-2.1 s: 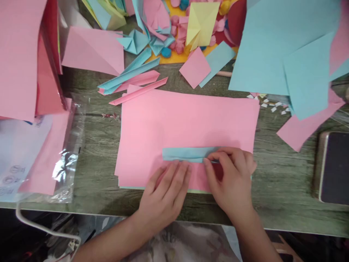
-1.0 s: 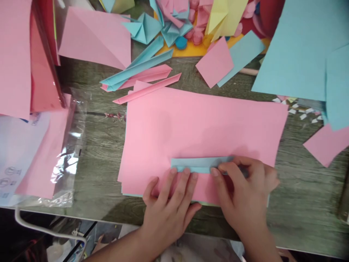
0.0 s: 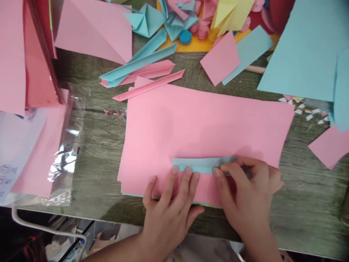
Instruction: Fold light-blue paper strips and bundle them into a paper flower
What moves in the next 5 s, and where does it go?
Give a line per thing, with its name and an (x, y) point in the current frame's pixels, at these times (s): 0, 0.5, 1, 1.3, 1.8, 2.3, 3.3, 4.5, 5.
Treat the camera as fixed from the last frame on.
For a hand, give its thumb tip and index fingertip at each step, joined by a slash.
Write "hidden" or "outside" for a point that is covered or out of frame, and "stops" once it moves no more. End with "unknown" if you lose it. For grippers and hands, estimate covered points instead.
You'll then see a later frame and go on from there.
folded light-blue paper strip: (207, 165) (207, 164) (209, 164) (209, 164) (207, 165) (207, 164) (211, 170) (227, 186) (223, 181)
left hand: (201, 205)/(199, 179) (211, 211)/(203, 176) (216, 209)/(211, 175) (217, 205)/(217, 174) (219, 209)/(223, 177) (210, 203)/(215, 176) (184, 204)/(183, 181) (219, 173)/(234, 149) (236, 180)/(236, 161)
right hand: (217, 172)/(221, 170) (224, 173)/(230, 172) (235, 171)/(240, 174) (232, 170)/(241, 173) (225, 190)/(229, 173) (241, 191)/(243, 175) (234, 198)/(245, 179) (192, 245)/(181, 232) (236, 193)/(229, 182)

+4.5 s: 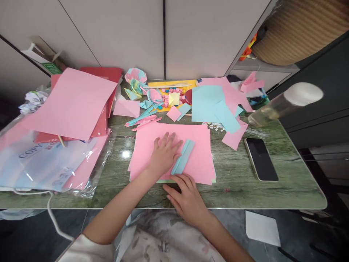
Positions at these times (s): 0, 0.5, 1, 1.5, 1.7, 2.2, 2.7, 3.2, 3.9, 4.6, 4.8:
left hand: (180, 154)/(183, 142) (185, 153)/(185, 147) (176, 163)/(176, 163) (172, 160)/(169, 164) (171, 160)/(169, 164) (171, 159)/(169, 163) (165, 162)/(158, 164) (165, 171)/(174, 166) (174, 180)/(170, 163) (170, 180)/(170, 164) (170, 179)/(169, 164)
right hand: (172, 196)/(166, 187) (191, 165)/(188, 161) (192, 161)/(189, 159) (189, 158)/(191, 158) (188, 158)/(191, 159) (188, 155)/(192, 156) (189, 153)/(193, 157) (189, 154)/(192, 157) stops

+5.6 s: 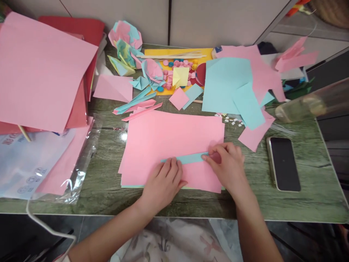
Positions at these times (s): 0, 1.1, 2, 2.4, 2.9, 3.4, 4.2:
folded light-blue paper strip: (187, 159) (190, 159) (189, 160) (188, 159) (182, 160) (184, 161) (182, 173)
left hand: (184, 182)/(182, 163) (188, 186)/(189, 163) (198, 185)/(199, 163) (198, 184)/(200, 163) unknown
right hand: (205, 156)/(212, 153) (208, 172)/(204, 158) (208, 156)/(209, 153) (207, 155)/(210, 154) (206, 156)/(210, 154) (210, 155)/(209, 148) (203, 165)/(201, 153)

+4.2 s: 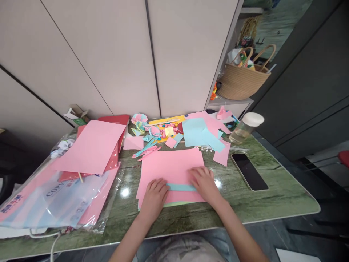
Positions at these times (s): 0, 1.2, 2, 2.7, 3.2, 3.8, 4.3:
folded light-blue paper strip: (180, 187) (181, 178) (179, 181) (176, 182) (178, 180) (179, 179) (181, 180)
left hand: (167, 192)/(171, 188) (179, 162)/(179, 165) (176, 161)/(177, 168) stops
right hand: (192, 178)/(189, 171) (181, 162)/(180, 162) (181, 165)/(178, 164) (182, 165)/(176, 162) (181, 166)/(176, 164) (180, 162)/(180, 163) (179, 161)/(180, 169)

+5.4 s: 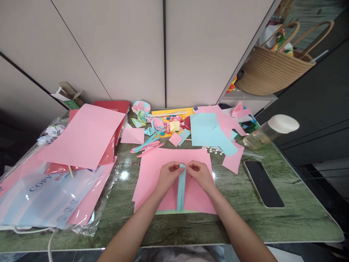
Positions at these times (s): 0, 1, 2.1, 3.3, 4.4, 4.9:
folded light-blue paper strip: (181, 188) (181, 188) (185, 191) (174, 162) (186, 187) (184, 191)
left hand: (184, 169)/(185, 166) (184, 169)/(185, 167) (184, 169)/(182, 166) (170, 159)/(167, 158) (183, 167)/(182, 171) (181, 167)/(181, 172)
right hand: (186, 168)/(186, 171) (187, 166)/(189, 171) (186, 167)/(186, 170) (188, 165)/(187, 163) (187, 169)/(187, 169) (187, 171)/(182, 170)

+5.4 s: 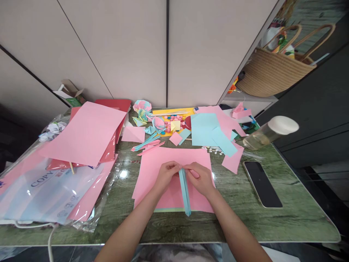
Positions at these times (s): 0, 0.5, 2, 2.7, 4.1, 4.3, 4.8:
right hand: (188, 171)/(182, 169) (186, 168)/(186, 170) (187, 167)/(189, 170) (189, 167)/(189, 169) (186, 168)/(185, 170) stops

